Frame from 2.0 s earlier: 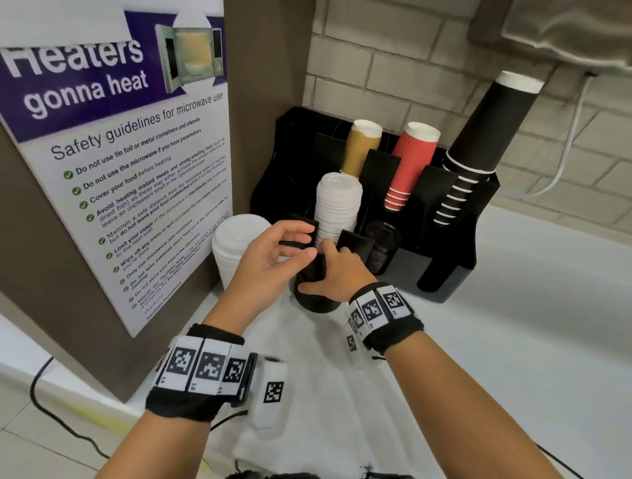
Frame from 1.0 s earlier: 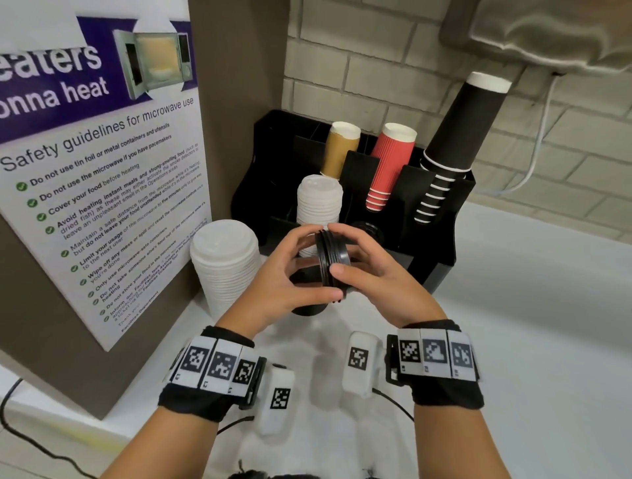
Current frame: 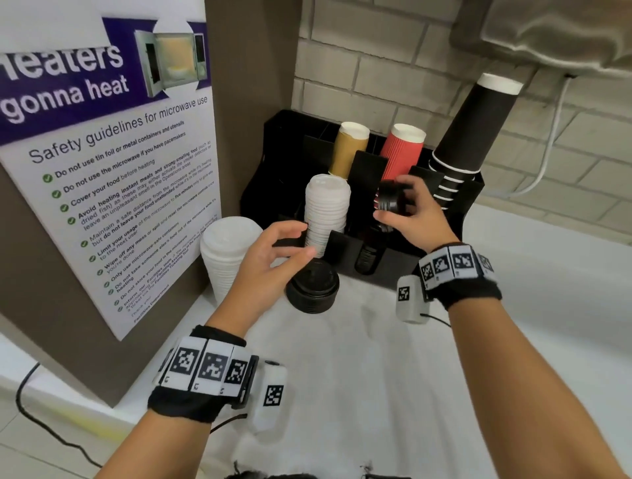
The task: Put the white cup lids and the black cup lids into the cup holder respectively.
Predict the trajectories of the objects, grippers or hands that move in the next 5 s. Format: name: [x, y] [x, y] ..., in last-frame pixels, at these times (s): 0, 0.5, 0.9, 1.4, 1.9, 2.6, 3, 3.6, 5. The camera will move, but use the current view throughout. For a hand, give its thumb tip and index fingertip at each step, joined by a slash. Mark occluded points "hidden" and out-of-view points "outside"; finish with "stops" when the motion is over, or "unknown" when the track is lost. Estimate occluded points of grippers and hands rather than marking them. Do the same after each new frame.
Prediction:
bunch of black lids: [390, 201] [373, 230] [369, 237] [374, 233] [374, 233] hidden hidden hidden hidden
bunch of black lids: hidden hidden hidden [305, 281] [321, 257] [360, 271] [365, 268] [374, 222] [380, 228]
left hand: [314, 250]/[309, 225] [303, 252]/[302, 232] [301, 252]/[299, 232] [301, 252]/[300, 232] [308, 257]/[305, 232] [359, 307]/[346, 231] [351, 295]/[338, 231] [322, 265]/[321, 242] [306, 263]/[307, 243]
right hand: [376, 214]/[394, 179] [368, 251]/[362, 208] [367, 256]/[364, 211] [295, 303]/[299, 252] [307, 278]/[315, 239] [349, 287]/[352, 234] [347, 274]/[359, 231] [369, 246]/[376, 203] [304, 308]/[300, 263]

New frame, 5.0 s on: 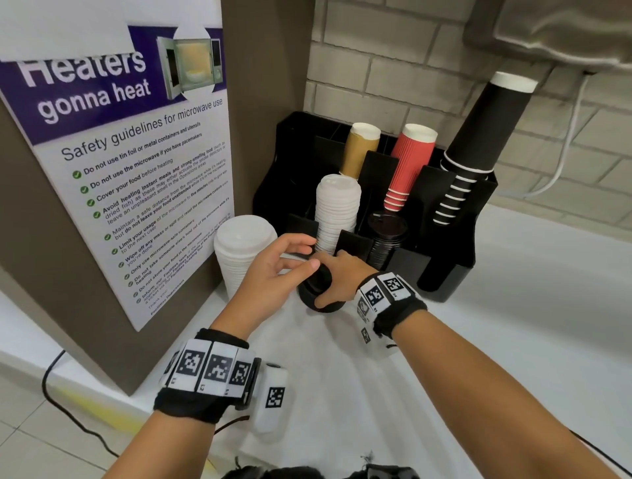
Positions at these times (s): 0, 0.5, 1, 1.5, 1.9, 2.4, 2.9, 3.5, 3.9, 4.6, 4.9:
bunch of black lids: [318, 281] [348, 259] [377, 224] [382, 220] [378, 226] [383, 225] [390, 224] [390, 224] [390, 224] hidden hidden
bunch of black lids: [319, 299] [319, 299] [319, 299] [319, 299] [319, 299] [319, 299] [314, 292] [356, 272] [365, 268] [402, 200] [388, 216]
left hand: [315, 261]/[316, 241] [354, 296]/[341, 227] [344, 278]/[330, 228] [316, 265]/[314, 241] [314, 267]/[313, 245] [317, 264]/[315, 242] [313, 263]/[311, 240] [359, 312]/[353, 237] [367, 316]/[358, 235] [331, 270]/[317, 229] [328, 271]/[320, 236]
right hand: [313, 306]/[310, 262] [335, 282]/[339, 235] [359, 246]/[380, 203] [378, 244]/[385, 199] [377, 245]/[373, 204] [341, 250]/[340, 224] [312, 315]/[309, 269] [346, 294]/[348, 240] [346, 297]/[353, 240] [384, 219]/[403, 177] [381, 231]/[386, 197]

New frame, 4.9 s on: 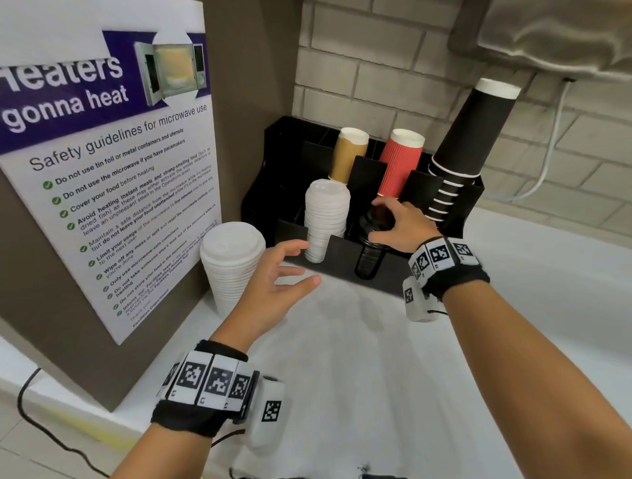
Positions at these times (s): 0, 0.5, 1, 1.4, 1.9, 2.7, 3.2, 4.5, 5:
stack of large white lids: [232, 264] [232, 264] [232, 264] [232, 264] [232, 264] [232, 264] [238, 254] [366, 289] [364, 293]
left hand: [317, 277]/[308, 242] [320, 277]/[315, 244] [319, 277]/[314, 246] [319, 278]/[316, 247] [321, 277]/[317, 247] [332, 244]/[342, 226] [262, 254]/[245, 235] [328, 259]/[331, 238] [325, 263]/[330, 244]
right hand: [370, 235]/[375, 202] [369, 250]/[364, 204] [372, 251]/[372, 206] [367, 245]/[372, 208] [373, 236]/[378, 212] [368, 220]/[359, 211] [230, 303]/[253, 237] [357, 281]/[362, 225] [355, 283]/[351, 233]

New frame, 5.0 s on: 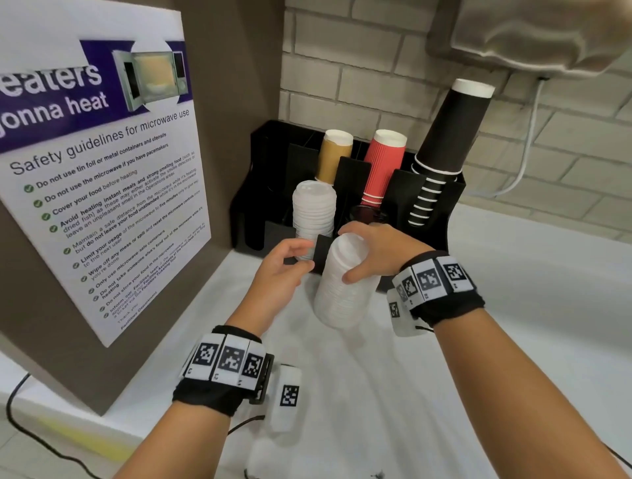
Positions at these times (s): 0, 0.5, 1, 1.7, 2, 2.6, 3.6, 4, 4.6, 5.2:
bunch of white lids: [348, 253] [322, 239] [339, 221] [403, 252] [404, 274] hidden hidden hidden [408, 272] hidden
bunch of white lids: hidden hidden hidden hidden hidden [358, 257] [345, 232] [354, 238] [423, 223] [407, 262]
left hand: [311, 261]/[316, 242] [342, 278]/[313, 210] [351, 271]/[322, 198] [307, 247]/[302, 223] [311, 249]/[307, 228] [304, 251]/[302, 233] [349, 281]/[320, 218] [360, 284]/[326, 217] [314, 252]/[296, 216] [312, 254]/[301, 224]
right hand: [342, 280]/[337, 232] [317, 262]/[314, 211] [329, 249]/[330, 196] [406, 279]/[411, 239] [403, 285]/[404, 253] [343, 267]/[355, 240] [330, 252]/[327, 213] [338, 266]/[333, 214] [409, 238]/[419, 202] [405, 283]/[405, 248]

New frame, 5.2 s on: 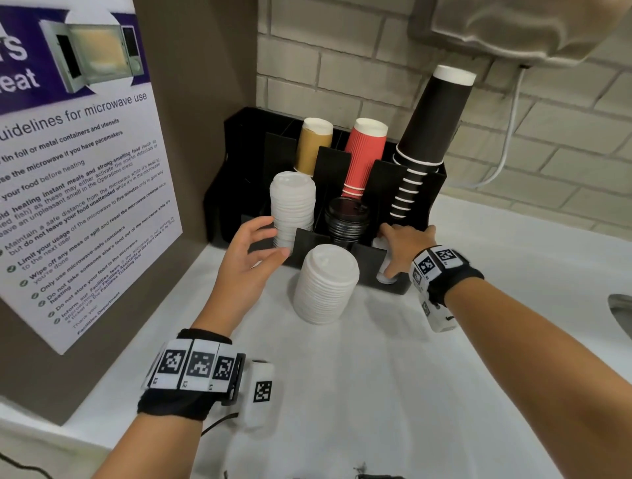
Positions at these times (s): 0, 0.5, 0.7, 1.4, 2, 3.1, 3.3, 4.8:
bunch of white lids: hidden hidden [323, 263] [318, 240] [326, 259] [386, 248] [386, 250] [390, 254]
left hand: [286, 250]/[274, 218] [277, 253]/[272, 231] [272, 256]/[270, 236] [330, 284]/[296, 216] [343, 300]/[319, 219] [277, 260]/[272, 235] stops
right hand: [385, 276]/[386, 240] [355, 233]/[357, 216] [310, 284]/[326, 240] [305, 255]/[321, 213] [321, 283]/[327, 221] [388, 271]/[384, 227] [385, 275]/[384, 233] [303, 296]/[313, 246]

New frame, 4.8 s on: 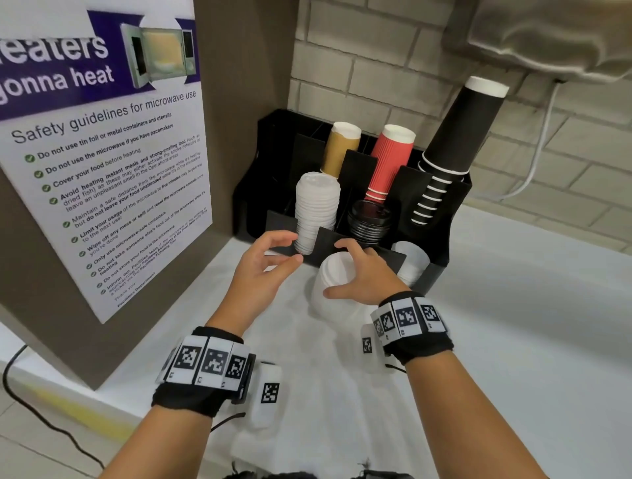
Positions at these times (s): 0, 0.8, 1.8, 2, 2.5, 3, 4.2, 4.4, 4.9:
bunch of white lids: [338, 271] [347, 265] [412, 239] [408, 249] [415, 252] [415, 252] [415, 252] hidden hidden
bunch of white lids: hidden hidden hidden hidden hidden [337, 275] [355, 260] [399, 232] [414, 236]
left hand: [299, 256]/[297, 235] [358, 311]/[347, 231] [305, 253]/[302, 230] [308, 256]/[305, 233] [307, 256]/[304, 234] [304, 258]/[303, 236] [365, 301]/[347, 228] [345, 285]/[328, 224] [317, 262]/[311, 235]
right hand: [322, 293]/[334, 245] [337, 280]/[345, 236] [410, 256]/[409, 218] [406, 268]/[402, 228] [345, 269]/[349, 236] [325, 301]/[331, 247] [344, 280]/[355, 232] [383, 242]/[408, 205] [408, 251]/[414, 212]

